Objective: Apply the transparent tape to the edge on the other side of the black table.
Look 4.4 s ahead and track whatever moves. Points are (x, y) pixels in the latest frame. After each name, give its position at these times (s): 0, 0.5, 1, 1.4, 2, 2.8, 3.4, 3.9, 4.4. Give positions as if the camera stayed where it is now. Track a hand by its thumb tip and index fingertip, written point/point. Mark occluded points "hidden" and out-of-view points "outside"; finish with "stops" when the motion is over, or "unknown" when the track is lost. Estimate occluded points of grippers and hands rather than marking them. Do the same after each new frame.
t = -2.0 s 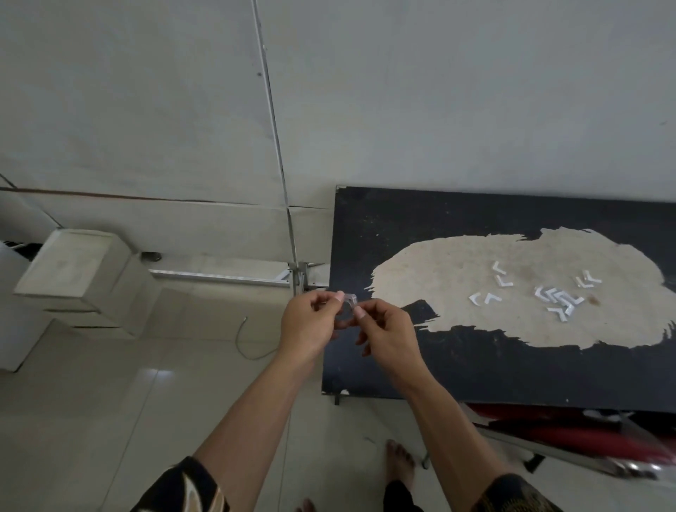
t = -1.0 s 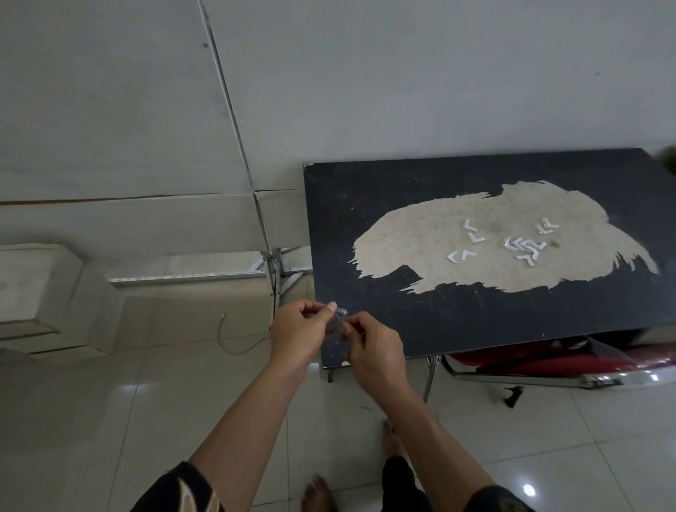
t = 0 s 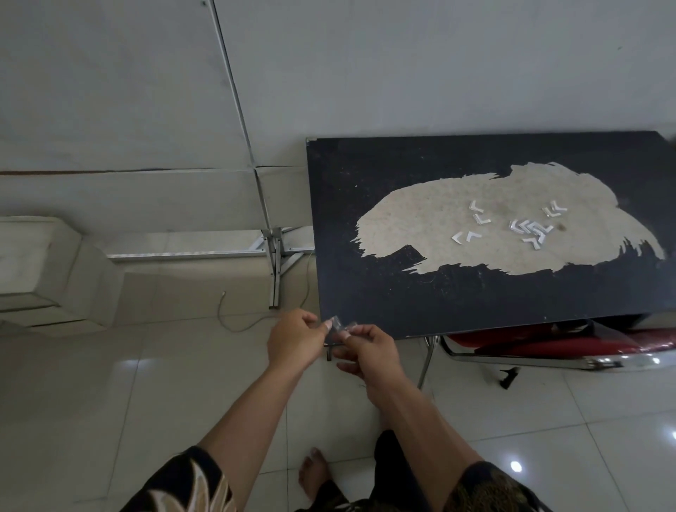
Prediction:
clear L-shaped corner tape piece: (335, 327) (324, 347) (322, 341) (323, 341) (326, 341) stops
left hand: (328, 318)/(321, 323) (324, 348)/(320, 351) (322, 342)/(318, 343) (323, 345)/(320, 343) (327, 343)/(322, 343) (327, 329)/(323, 347) (324, 330)/(318, 349) (324, 331)/(320, 343) (326, 328)/(318, 343)
right hand: (336, 331)/(344, 332) (326, 357)/(327, 358) (327, 350)/(331, 349) (325, 351)/(330, 349) (330, 348)/(335, 349) (338, 352)/(334, 351) (330, 344)/(333, 350) stops

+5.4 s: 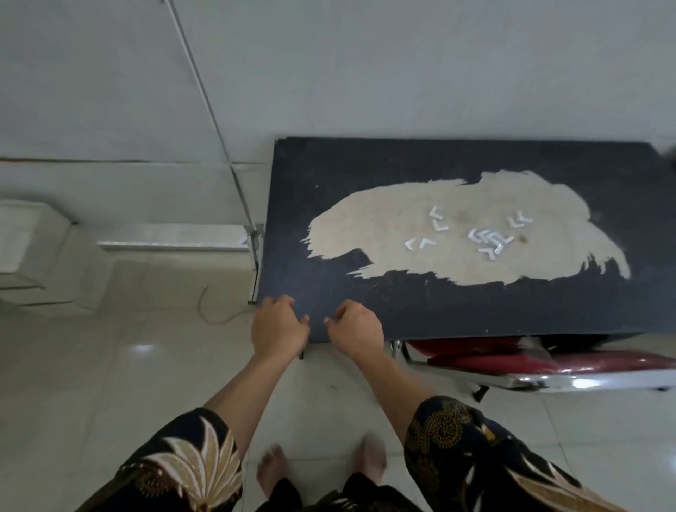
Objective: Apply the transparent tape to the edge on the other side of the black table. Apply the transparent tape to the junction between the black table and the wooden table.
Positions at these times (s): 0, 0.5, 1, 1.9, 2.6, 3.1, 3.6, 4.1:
clear L-shaped corner tape piece: (434, 213) (434, 213) (434, 213) (435, 212) (436, 205) (443, 152) (422, 89) (422, 90)
left hand: (305, 316)/(291, 302) (411, 272)/(393, 253) (438, 257)/(426, 240) (441, 225)/(423, 215) (427, 214)/(411, 205) (438, 145)/(451, 136) (419, 84)/(433, 70) (416, 93)/(430, 78)
right hand: (326, 317)/(338, 317) (430, 281)/(446, 267) (462, 265)/(477, 258) (444, 212)/(447, 207) (444, 206)/(443, 204) (455, 156)/(452, 154) (437, 98)/(437, 98) (436, 88)/(447, 87)

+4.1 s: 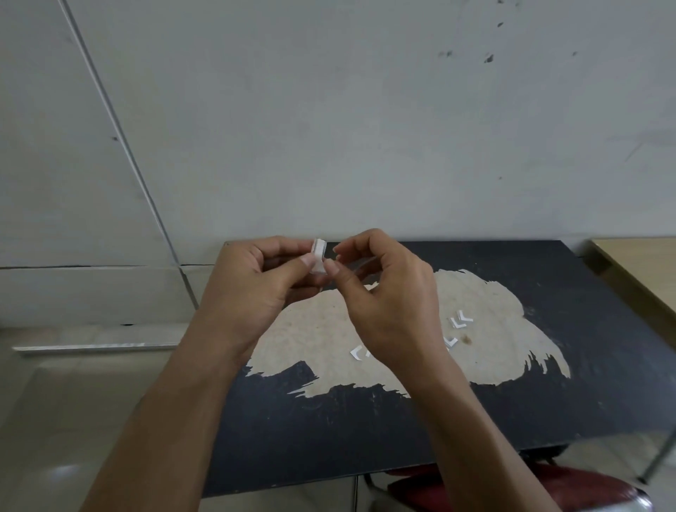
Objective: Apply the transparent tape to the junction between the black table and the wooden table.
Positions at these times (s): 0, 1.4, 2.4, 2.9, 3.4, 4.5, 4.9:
clear L-shaped corner tape piece: (318, 257) (306, 253) (306, 257) (311, 265) (310, 259) (312, 268) (313, 269)
left hand: (313, 259)/(323, 248) (307, 251)/(318, 242) (304, 246)/(314, 244) (304, 247)/(309, 251) (306, 250)/(313, 252) (309, 253)/(314, 261) (308, 253)/(310, 258)
right hand: (328, 258)/(338, 257) (315, 259)/(312, 255) (313, 247)/(312, 252) (313, 247)/(314, 253) (315, 251)/(319, 259) (316, 252)/(320, 260) (315, 252)/(318, 255)

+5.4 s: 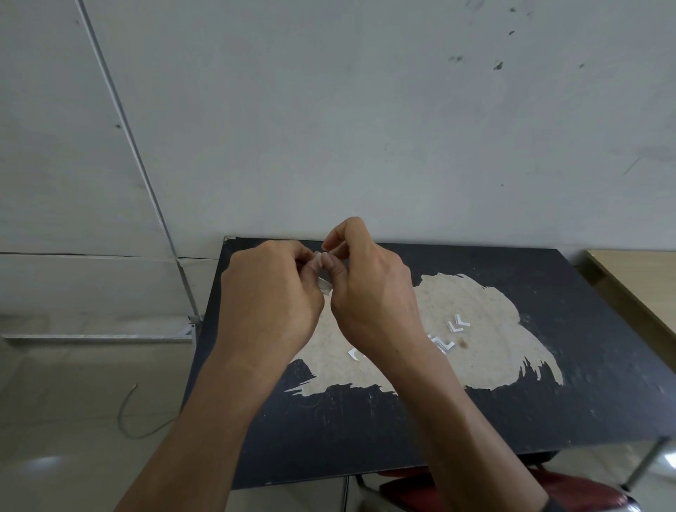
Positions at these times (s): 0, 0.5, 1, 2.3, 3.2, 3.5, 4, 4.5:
clear L-shaped corner tape piece: (321, 266) (317, 267) (319, 267) (329, 260) (409, 252) (413, 263) (386, 309) (366, 337)
white L-shaped backing paper: hidden hidden hidden hidden hidden (413, 261) (399, 319) (388, 328)
left hand: (320, 248)/(319, 255) (312, 251)/(318, 256) (316, 251)/(319, 254) (322, 249)/(336, 251) (399, 244)/(403, 242) (408, 256)/(410, 254) (387, 310)/(380, 298) (365, 340)/(370, 330)
right hand: (327, 251)/(328, 251) (320, 255)/(324, 256) (321, 255)/(327, 258) (331, 248)/(339, 256) (416, 241)/(422, 246) (432, 249)/(438, 252) (410, 311)/(413, 307) (387, 344)/(378, 338)

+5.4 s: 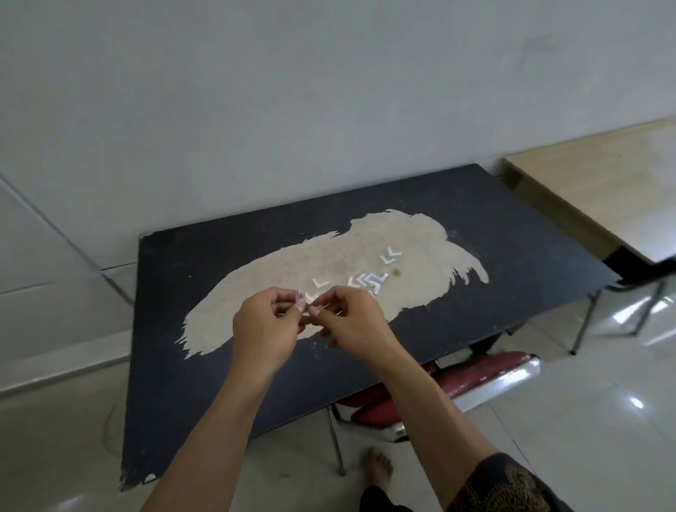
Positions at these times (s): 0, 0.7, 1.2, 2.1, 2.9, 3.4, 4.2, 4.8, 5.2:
clear L-shaped corner tape piece: (304, 308) (502, 306) outside outside outside (670, 168) (579, 151) (514, 148) (483, 164)
left hand: (299, 301)/(303, 297) (501, 299)/(503, 295) outside outside outside (665, 169)/(670, 169) (576, 152)/(577, 152) (511, 150)/(509, 152) (485, 168)/(474, 166)
right hand: (308, 306)/(314, 308) (515, 304)/(515, 307) outside outside outside (673, 162)/(663, 165) (579, 149)/(577, 150) (517, 147)/(516, 146) (485, 162)/(484, 162)

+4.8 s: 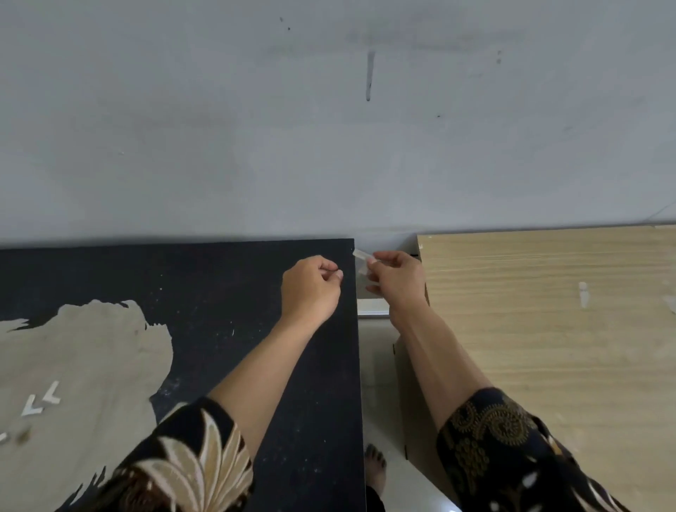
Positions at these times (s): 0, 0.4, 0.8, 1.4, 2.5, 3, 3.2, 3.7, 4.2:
clear L-shaped corner tape piece: (364, 259) (352, 250) (352, 242) stops
left hand: (337, 268)/(337, 269) (341, 263)/(335, 250) (342, 241)/(341, 236) (339, 241)/(339, 236) stops
right hand: (371, 259)/(373, 255) (358, 247)/(359, 247) (354, 239)/(356, 238) (355, 239)/(357, 238) (356, 239)/(357, 240) (349, 234)/(354, 243) (350, 235)/(353, 246) (352, 243)/(352, 249) (355, 234)/(350, 251)

